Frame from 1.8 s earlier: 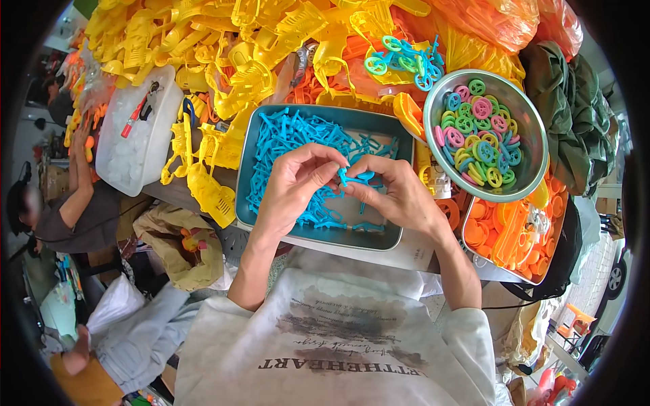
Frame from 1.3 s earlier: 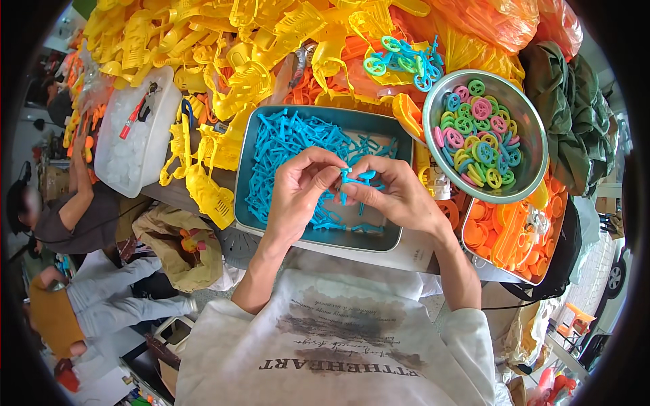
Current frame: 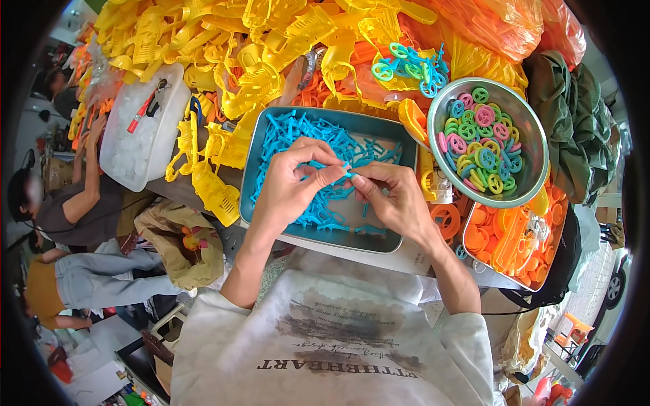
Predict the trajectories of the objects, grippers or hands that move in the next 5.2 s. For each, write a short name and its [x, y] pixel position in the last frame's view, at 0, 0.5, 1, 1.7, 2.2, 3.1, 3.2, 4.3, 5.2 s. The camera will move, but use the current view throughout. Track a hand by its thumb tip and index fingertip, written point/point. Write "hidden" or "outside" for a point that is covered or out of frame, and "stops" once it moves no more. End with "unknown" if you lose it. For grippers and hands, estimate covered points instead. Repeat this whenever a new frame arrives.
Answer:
blue plastic toy bicycle frame: [349, 176] [346, 194] [355, 160] hidden hidden [376, 165] [375, 165] [359, 163] [371, 140]
small pink toy wheel: hidden hidden hidden hidden [487, 116] [351, 177] [351, 176] [345, 164] [361, 162]
left hand: [340, 172]/[340, 163] [345, 192]/[363, 178] [330, 151]/[348, 150] [453, 148]/[456, 143] [465, 126]/[470, 123] [341, 177]/[343, 173] [340, 176]/[342, 173] [351, 171]/[346, 153] [356, 175]/[363, 144]
right hand: [355, 179]/[350, 185] [357, 199]/[356, 201] [360, 170]/[345, 187] [360, 181]/[356, 157] [365, 175]/[364, 152] [365, 169]/[368, 166] [365, 169]/[367, 166] [362, 166]/[351, 158] [369, 165]/[374, 156]

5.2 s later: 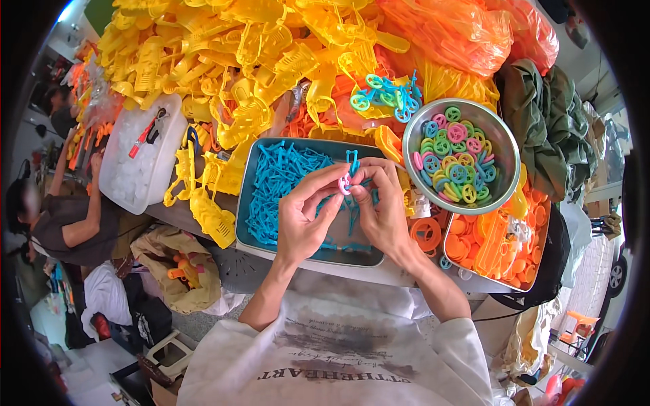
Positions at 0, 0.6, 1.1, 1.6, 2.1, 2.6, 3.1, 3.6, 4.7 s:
small pink toy wheel: [344, 185] [348, 191] [346, 195] [344, 194] [347, 191] [349, 183] [343, 189] [347, 196] [356, 191]
left hand: [341, 196]/[345, 168] [349, 199]/[345, 177] [343, 201]/[343, 183] [339, 200]/[344, 183] [342, 198]/[346, 180] [348, 196]/[339, 179] [354, 202]/[344, 175] [353, 197]/[345, 180] [350, 196]/[355, 173]
right hand: [352, 187]/[357, 179] [352, 188]/[357, 183] [347, 190]/[350, 188] [344, 191]/[341, 190] [349, 187]/[346, 187] [349, 188]/[349, 187] stops

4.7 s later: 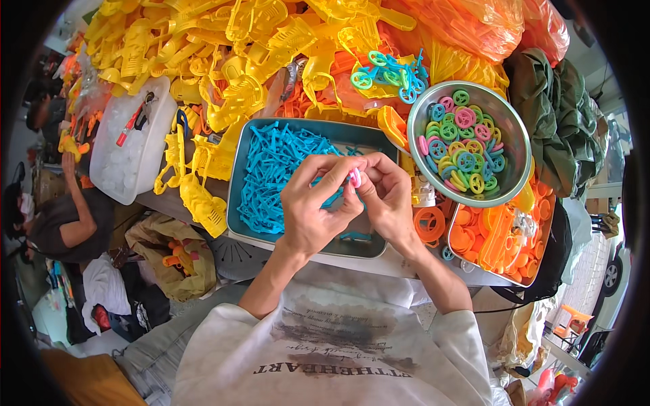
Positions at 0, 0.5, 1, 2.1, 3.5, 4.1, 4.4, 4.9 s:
blue plastic toy bicycle frame: hidden hidden [347, 141] [348, 145] [348, 181] [348, 169] [348, 163] [347, 154]
right hand: [350, 175]/[351, 172] [358, 168]/[354, 162] [362, 167]/[361, 159] [360, 169]/[359, 165] [356, 179]/[361, 183] [355, 175]/[356, 181] [353, 174]/[350, 172] [352, 180]/[356, 171]

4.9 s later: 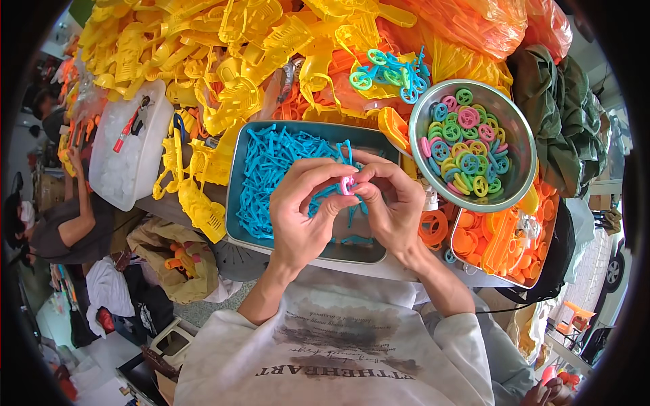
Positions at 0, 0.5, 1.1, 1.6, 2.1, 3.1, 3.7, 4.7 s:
blue plastic toy bicycle frame: [347, 157] [342, 159] [346, 151] [343, 148] [353, 144] [584, 326] stops
small pink toy wheel: [346, 186] [352, 190] [359, 177] [363, 170] [375, 166] [575, 306] stops
left hand: [357, 197]/[349, 169] [353, 194]/[354, 174] [350, 187]/[347, 163] [351, 182]/[351, 159] [362, 178]/[363, 152] [365, 183]/[381, 169] [364, 219]/[386, 212] [377, 231]/[392, 222]
right hand: [353, 184]/[357, 175] [357, 187]/[361, 183] [358, 179]/[347, 162] [431, 159]/[419, 140] [403, 163]/[396, 143] [443, 214]/[466, 175] [380, 233]/[379, 228] [383, 243]/[387, 239]

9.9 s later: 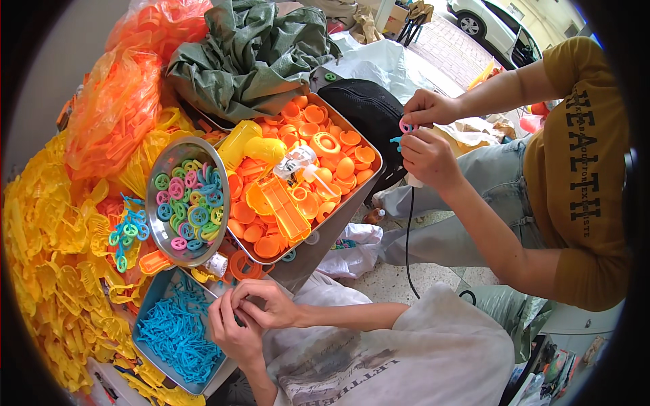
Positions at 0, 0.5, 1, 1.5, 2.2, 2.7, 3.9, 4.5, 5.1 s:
blue plastic toy bicycle frame: [398, 142] [398, 142] [398, 142] [398, 142] [398, 142] [398, 142] [202, 293] [184, 275] [181, 305]
small pink toy wheel: [408, 126] [408, 126] [408, 126] [408, 126] [408, 126] [313, 211] [174, 353] [160, 323] [163, 339]
right hand: [242, 304]/[236, 303] [242, 304]/[236, 302] [250, 304]/[242, 305] [290, 306]/[287, 294] [274, 303]/[270, 285] [275, 294]/[269, 275] [179, 303]/[172, 301] [168, 291]/[159, 284] [178, 318]/[170, 311]

